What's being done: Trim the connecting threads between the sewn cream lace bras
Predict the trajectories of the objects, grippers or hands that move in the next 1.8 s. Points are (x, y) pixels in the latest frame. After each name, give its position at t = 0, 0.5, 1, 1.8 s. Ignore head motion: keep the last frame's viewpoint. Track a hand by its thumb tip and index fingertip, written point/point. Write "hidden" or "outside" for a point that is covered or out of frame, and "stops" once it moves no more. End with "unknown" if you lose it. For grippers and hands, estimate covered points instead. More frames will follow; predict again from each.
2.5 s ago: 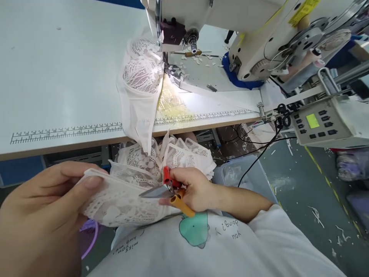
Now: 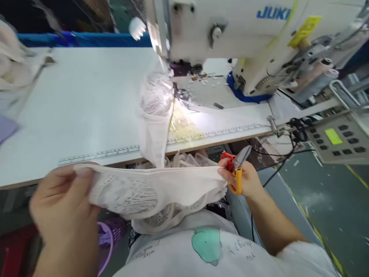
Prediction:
red and yellow handled scissors: (236, 165) (243, 169) (236, 187) (215, 120)
cream lace bra: (153, 191) (138, 188) (153, 233) (159, 205)
left hand: (92, 169)/(83, 171) (61, 187)/(54, 188) (98, 199)/(87, 199) (115, 197)/(108, 198)
right hand: (220, 171)/(223, 173) (221, 169)/(226, 170) (217, 185)/(221, 183) (181, 160)/(177, 161)

